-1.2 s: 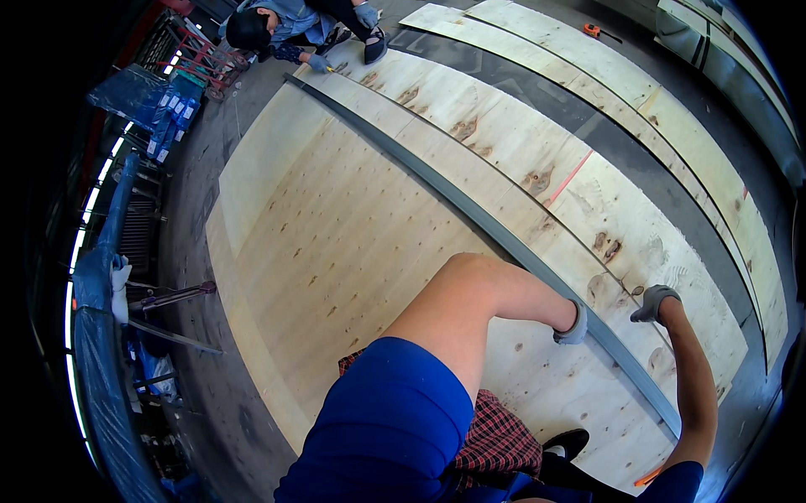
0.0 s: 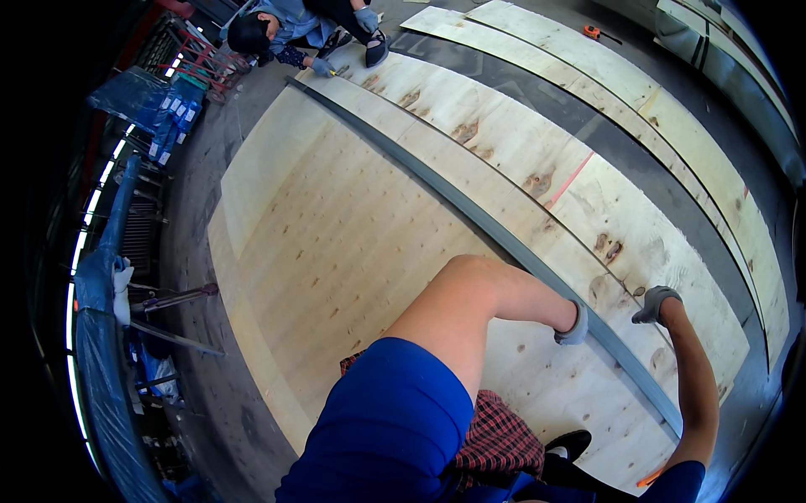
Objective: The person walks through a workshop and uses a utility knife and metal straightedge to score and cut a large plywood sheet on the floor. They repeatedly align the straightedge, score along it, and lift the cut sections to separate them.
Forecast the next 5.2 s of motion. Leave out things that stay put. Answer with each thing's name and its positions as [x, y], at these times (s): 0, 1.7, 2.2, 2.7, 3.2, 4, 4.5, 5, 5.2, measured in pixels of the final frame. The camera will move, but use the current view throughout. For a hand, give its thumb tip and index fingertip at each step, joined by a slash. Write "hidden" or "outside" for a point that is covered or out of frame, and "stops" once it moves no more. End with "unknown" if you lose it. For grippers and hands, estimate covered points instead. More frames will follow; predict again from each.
right hand: [635, 323]/[653, 310] [636, 323]/[643, 296] stops

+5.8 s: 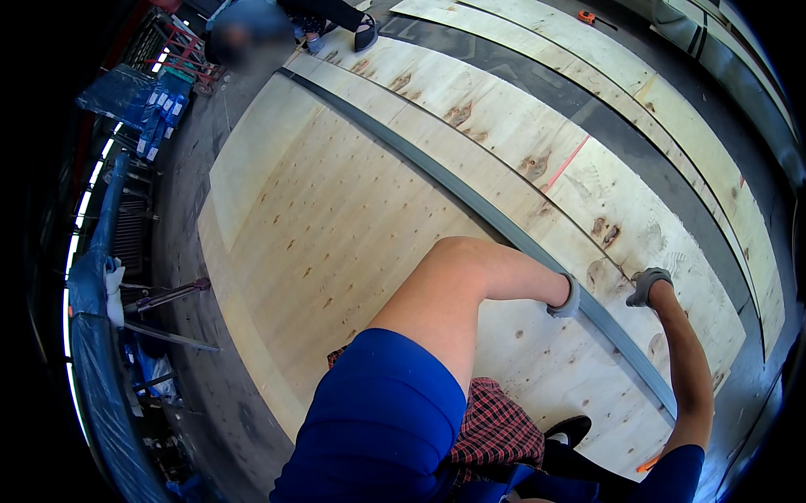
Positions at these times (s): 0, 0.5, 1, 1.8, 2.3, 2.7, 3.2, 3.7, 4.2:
knotty plywood strip with red line: [558, 158] [558, 158] [558, 158] [611, 199] [616, 186] [612, 190] [583, 172] [575, 161] [585, 162]
left hand: [548, 313]/[555, 306] [551, 310]/[555, 308] [548, 305]/[551, 302] [584, 228]/[585, 236] [587, 204]/[593, 210] [594, 217]/[593, 224] [593, 225]/[593, 230] [588, 223]/[585, 227] [593, 192]/[587, 199]

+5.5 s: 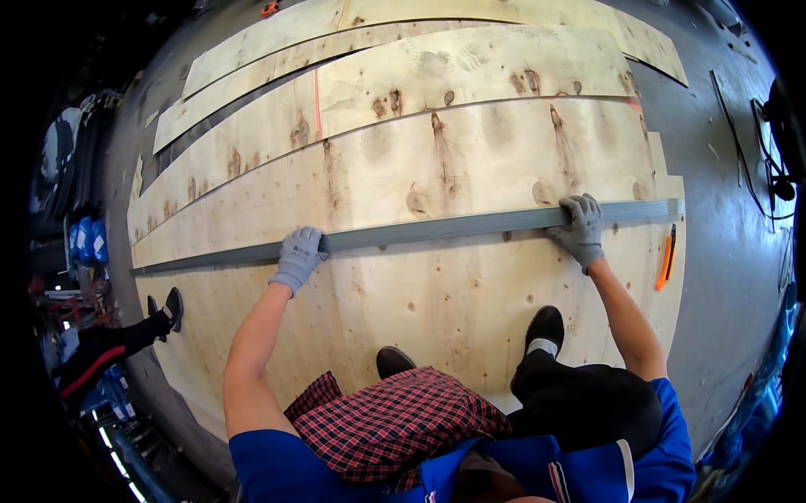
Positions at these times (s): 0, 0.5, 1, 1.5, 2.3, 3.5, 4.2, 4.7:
long grey metal straightedge: [409, 233] [452, 211] [466, 199] [467, 192] [452, 188] [452, 188] [492, 194] [450, 178]
knotty plywood strip with red line: [353, 94] [353, 94] [353, 94] [353, 94] [345, 101] [380, 23] [375, 36] [375, 36]
left hand: [326, 256]/[318, 235] [320, 239]/[315, 215] [319, 229]/[314, 205] [318, 223]/[313, 200] [367, 165]/[358, 155] [368, 47]/[374, 56] [485, 211]/[485, 172] [456, 257]/[430, 213]
right hand: [553, 230]/[563, 203] [551, 218]/[564, 191] [593, 207]/[620, 185] [615, 201]/[642, 180] [631, 128]/[626, 130] [648, 12]/[644, 14] [619, 210]/[635, 188] [602, 241]/[615, 216]

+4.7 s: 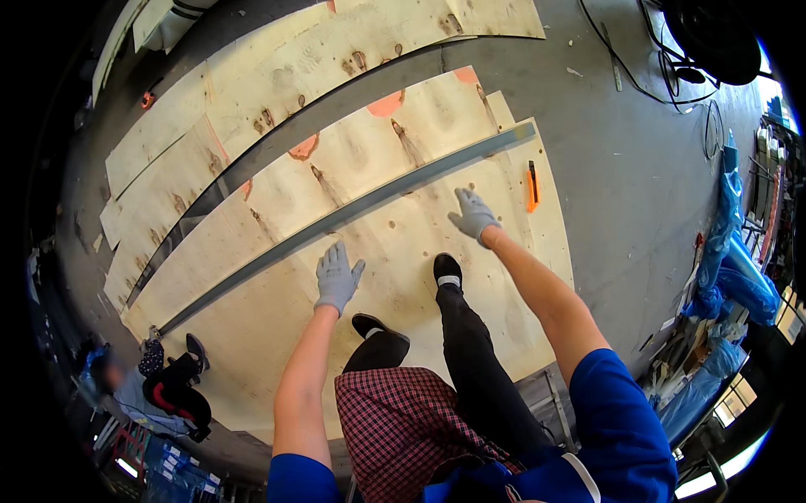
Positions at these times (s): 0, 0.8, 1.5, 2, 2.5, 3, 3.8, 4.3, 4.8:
long grey metal straightedge: [340, 216] [384, 196] [394, 194] [396, 192] [393, 189] [361, 274] stops
plywood strip with pink patches: [325, 179] [325, 179] [325, 179] [325, 179] [325, 179] [325, 179] [360, 176] [306, 199] [295, 213]
left hand: [362, 263]/[338, 243] [375, 191]/[385, 200] [378, 190]/[382, 198] [378, 190]/[385, 199] [388, 188]/[394, 206] [370, 129]/[351, 118] [369, 121]/[358, 122] [349, 148]/[338, 144] [278, 168]/[271, 165]
right hand: [453, 216]/[463, 189] [513, 143]/[509, 152] [509, 133]/[513, 145] [510, 134]/[512, 145] [511, 137]/[512, 146] [438, 90]/[441, 74] [414, 106]/[414, 94] [374, 130]/[380, 129] [295, 162]/[299, 151]

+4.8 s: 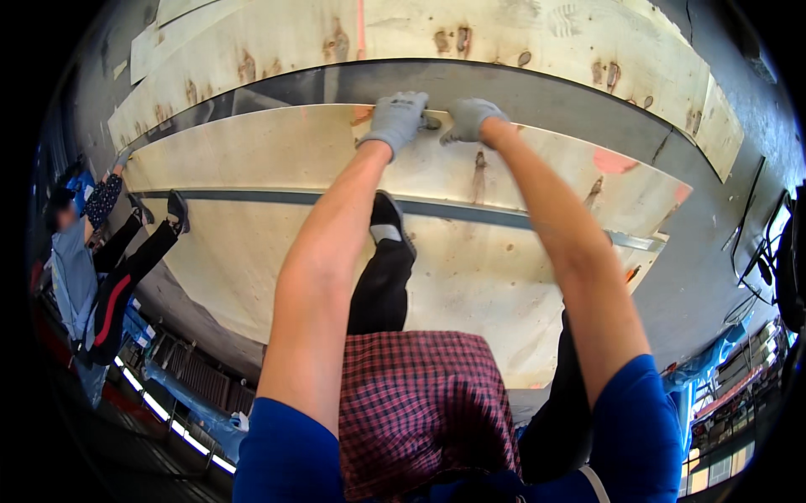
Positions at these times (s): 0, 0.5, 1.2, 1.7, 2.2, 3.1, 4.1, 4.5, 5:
plywood strip with pink patches: [403, 163] [353, 153] [322, 164] [298, 170] [289, 154] [295, 149] [196, 140] [184, 12] [184, 12]
left hand: [432, 119]/[423, 108] [335, 134]/[329, 112] [300, 139]/[296, 121] [250, 145]/[246, 137] [226, 137]/[221, 127] [225, 131]/[222, 128] [95, 327]/[83, 303] [196, 380]/[198, 367] [173, 350]/[178, 348]
right hand: [465, 134]/[473, 119] [442, 149]/[454, 128] [344, 152]/[351, 137] [276, 166]/[279, 148] [281, 149]/[287, 132] [244, 138]/[249, 124] [84, 187]/[79, 173] [167, 316]/[165, 293] [368, 462]/[373, 459]

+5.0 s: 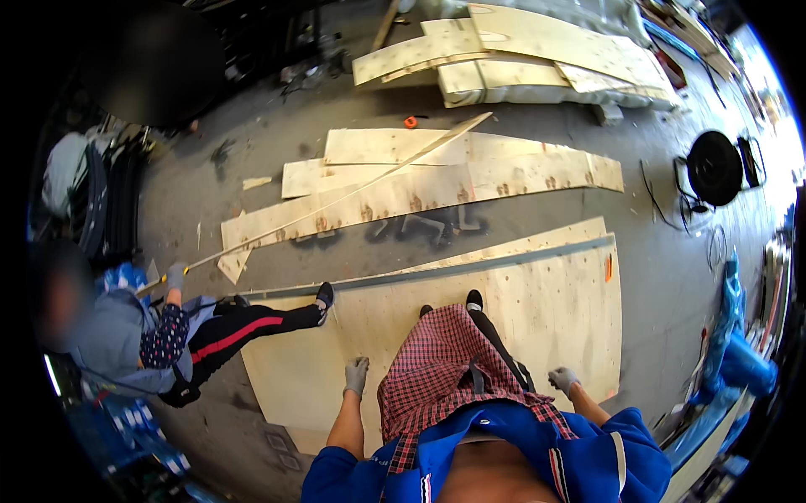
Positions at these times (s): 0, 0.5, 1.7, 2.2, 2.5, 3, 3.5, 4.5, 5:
long grey metal straightedge: [441, 272] [441, 272] [441, 272] [441, 272] [441, 272] [441, 272] [441, 272] [441, 272] [555, 247]
large plywood sheet: [397, 333] [397, 333] [397, 333] [397, 333] [397, 333] [397, 333] [397, 333] [397, 333] [574, 320]
left hand: [369, 360]/[370, 362] [416, 322]/[415, 322] [610, 227]/[604, 227] [626, 267]/[624, 270] [664, 307]/[661, 310] [671, 279]/[667, 282] [688, 261]/[686, 263] [639, 298]/[640, 298] [614, 308]/[617, 310]
right hand: [550, 372]/[550, 377] [577, 373]/[572, 374] [661, 336]/[657, 338] [703, 270]/[700, 272] [720, 228]/[718, 230] [714, 231]/[714, 235] [707, 235]/[706, 236] [627, 235]/[623, 226] [601, 240]/[596, 230]

